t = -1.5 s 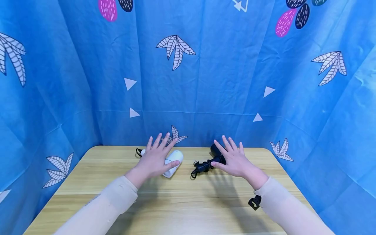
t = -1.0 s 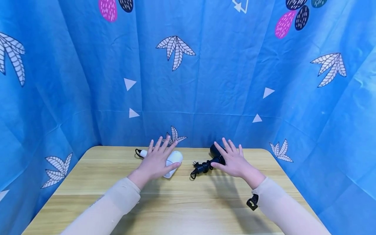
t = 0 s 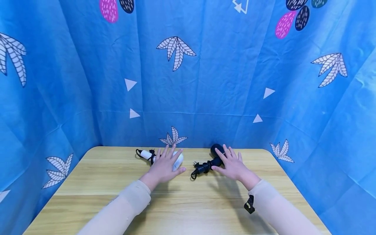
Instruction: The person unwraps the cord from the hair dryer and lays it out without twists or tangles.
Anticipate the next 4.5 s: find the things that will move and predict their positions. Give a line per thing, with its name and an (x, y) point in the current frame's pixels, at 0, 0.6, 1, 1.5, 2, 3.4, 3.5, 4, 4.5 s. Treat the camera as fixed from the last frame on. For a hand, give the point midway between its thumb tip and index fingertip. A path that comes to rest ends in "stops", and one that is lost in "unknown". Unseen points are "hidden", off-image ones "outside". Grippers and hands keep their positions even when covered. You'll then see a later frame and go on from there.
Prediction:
left hand: (182, 158) (187, 163) (189, 164) (193, 167) (196, 169) (201, 171) stops

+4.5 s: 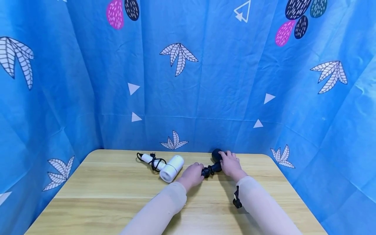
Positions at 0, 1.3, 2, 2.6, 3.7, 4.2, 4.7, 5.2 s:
left hand: (201, 174) (200, 176) (198, 178) (196, 178) (194, 174) (192, 173) (189, 172) (188, 171)
right hand: (217, 157) (222, 160) (222, 165) (221, 169) (221, 167) (220, 166) (218, 165) (216, 164)

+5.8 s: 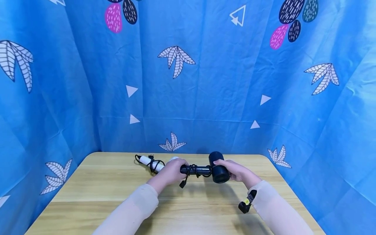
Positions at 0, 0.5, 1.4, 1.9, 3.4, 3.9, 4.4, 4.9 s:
left hand: (185, 172) (183, 172) (181, 169) (179, 169) (178, 166) (178, 168) (181, 170) (183, 173)

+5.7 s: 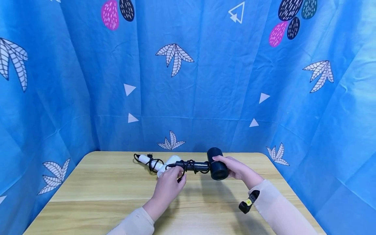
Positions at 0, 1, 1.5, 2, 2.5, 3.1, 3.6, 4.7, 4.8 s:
left hand: (182, 175) (179, 174) (178, 172) (177, 170) (176, 166) (176, 163) (174, 162) (170, 173) (169, 173)

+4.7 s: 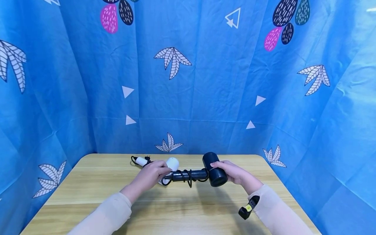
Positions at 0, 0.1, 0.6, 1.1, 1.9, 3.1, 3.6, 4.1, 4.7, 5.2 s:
left hand: (167, 175) (167, 175) (162, 181) (163, 184) (165, 185) (162, 176) (163, 167) (164, 162) (164, 155) (164, 151)

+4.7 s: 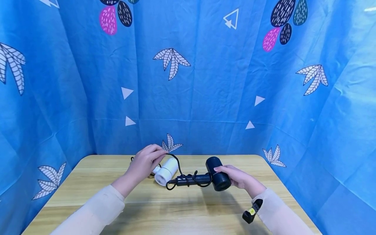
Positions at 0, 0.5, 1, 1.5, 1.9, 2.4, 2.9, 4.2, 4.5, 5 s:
black hair dryer with cord: (208, 178) (208, 179) (208, 180) (209, 180) (210, 180) (210, 178) (211, 177) (212, 174) stops
left hand: (164, 156) (164, 152) (161, 153) (159, 157) (158, 165) (157, 172) (157, 179) (158, 190) (159, 189) (159, 186)
right hand: (213, 171) (213, 172) (214, 172) (214, 173) (216, 171) (216, 171) (217, 170) (220, 167) stops

